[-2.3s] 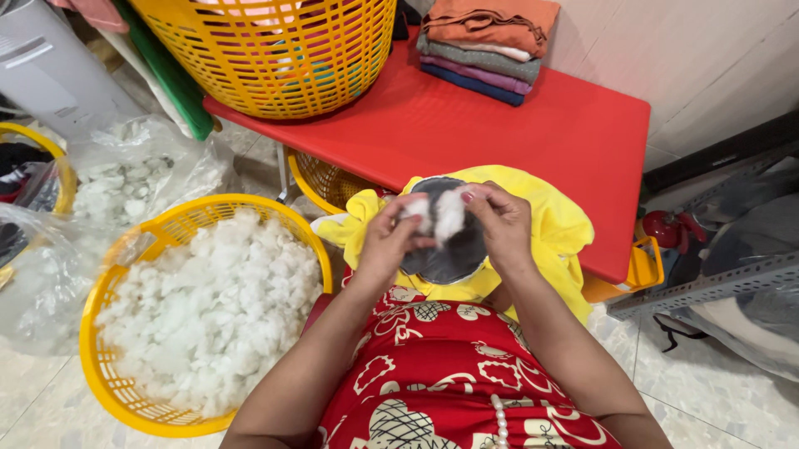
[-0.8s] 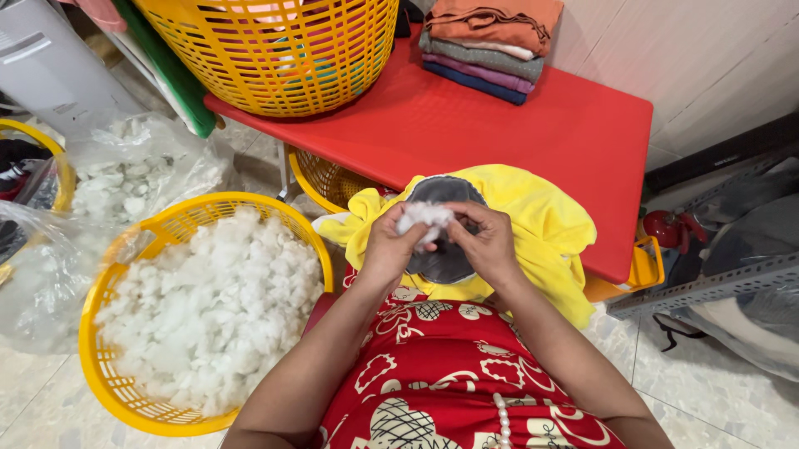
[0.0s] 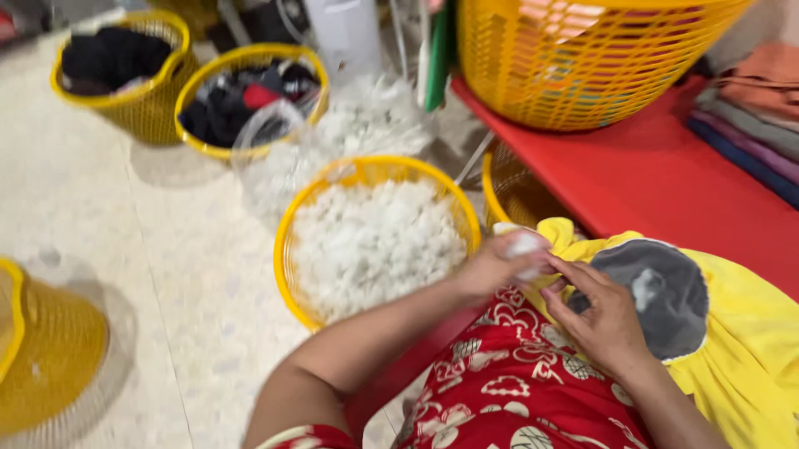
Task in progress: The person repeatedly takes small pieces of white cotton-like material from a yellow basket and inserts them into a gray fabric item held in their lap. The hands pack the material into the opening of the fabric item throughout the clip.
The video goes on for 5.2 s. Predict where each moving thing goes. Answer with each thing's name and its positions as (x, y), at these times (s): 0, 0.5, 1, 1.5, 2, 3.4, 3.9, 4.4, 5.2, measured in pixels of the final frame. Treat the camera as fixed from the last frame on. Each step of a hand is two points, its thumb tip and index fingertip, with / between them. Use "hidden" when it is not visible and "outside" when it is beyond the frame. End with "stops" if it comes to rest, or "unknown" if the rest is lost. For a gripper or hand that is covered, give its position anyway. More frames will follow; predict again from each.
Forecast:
yellow and gray plush fabric item: (668, 306) (668, 306) (668, 306) (623, 300) (621, 297) (624, 298) (621, 299) (622, 295) (634, 292)
white cotton stuffing tuft: hidden hidden hidden hidden hidden hidden hidden (616, 273) (587, 270)
left hand: (539, 255)/(543, 246) (386, 282)/(375, 251) (383, 291)/(374, 271) (479, 242)/(483, 222) (583, 269)/(583, 272) (588, 250)/(605, 242) (583, 289)/(574, 284) (578, 274)/(582, 274) (596, 248)/(607, 249)
right hand: (549, 297)/(552, 261) (562, 283)/(557, 270) (680, 288)/(670, 270) (637, 294)/(647, 271) (595, 294)/(617, 258) (610, 271)/(616, 253) (590, 304)/(605, 275) (617, 283)/(622, 274) (596, 279)/(605, 257)

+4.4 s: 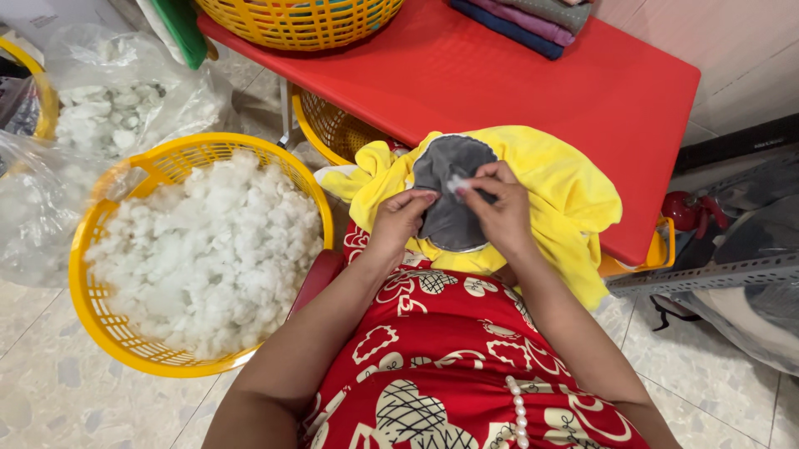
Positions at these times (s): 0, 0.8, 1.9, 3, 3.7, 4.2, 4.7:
white cotton stuffing tuft: (457, 185) (430, 197) (422, 179) (435, 180) (458, 183) (451, 177) (443, 167)
left hand: (430, 199)/(434, 196) (429, 172)/(440, 167) (428, 180)/(423, 172) (435, 182)/(439, 169) (439, 197)/(439, 185) (459, 183)/(458, 175) (421, 167)/(423, 163)
right hand: (462, 194)/(462, 183) (439, 202)/(437, 178) (446, 186)/(453, 176) (471, 186)/(474, 165) (506, 167)/(508, 162) (477, 176)/(477, 172) (485, 175)/(480, 168)

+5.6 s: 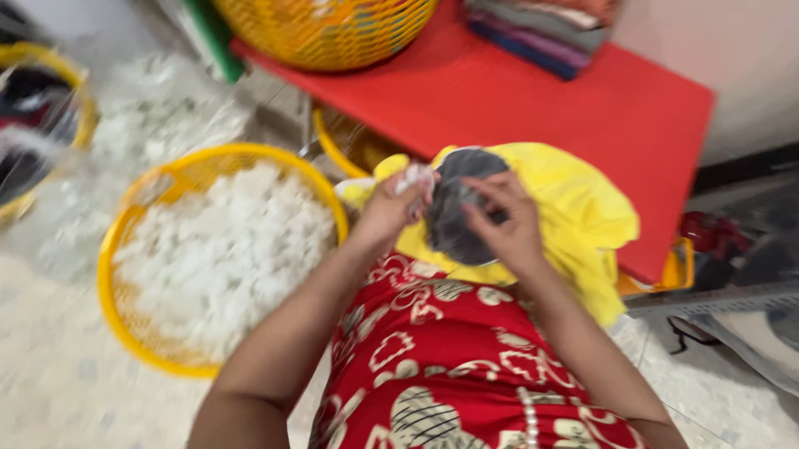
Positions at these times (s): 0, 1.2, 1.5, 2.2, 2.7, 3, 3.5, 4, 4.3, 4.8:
left hand: (425, 181)/(433, 178) (275, 246)/(270, 238) (386, 220)/(388, 208) (435, 208)/(442, 204) (440, 221)/(435, 196) (459, 237)/(442, 199) (458, 238)/(444, 203) (457, 236)/(445, 207) (460, 236)/(446, 203) (462, 214)/(456, 185)
right hand: (467, 210)/(465, 180) (474, 208)/(470, 194) (451, 232)/(455, 191) (454, 229)/(462, 196) (456, 230)/(459, 216) (486, 196)/(487, 188) (484, 207)/(489, 177) (481, 201)/(482, 193) (500, 190)/(499, 184) (479, 216)/(483, 184)

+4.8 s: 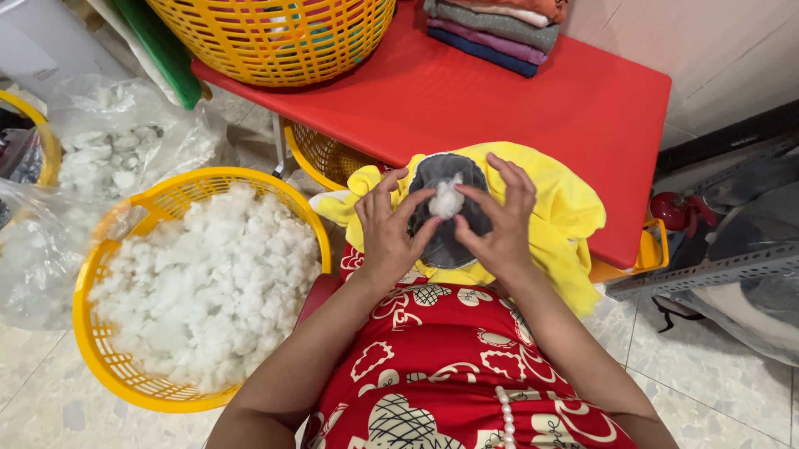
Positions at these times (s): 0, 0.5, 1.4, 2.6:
white cotton stuffing tuft: (446, 201) (443, 196) (417, 199) (447, 194)
left hand: (440, 222)/(431, 194) (411, 205)/(406, 199) (381, 191)/(387, 173) (413, 187)/(418, 172)
right hand: (457, 223)/(457, 191) (480, 200)/(479, 194) (440, 227)/(451, 199) (489, 187)/(501, 178)

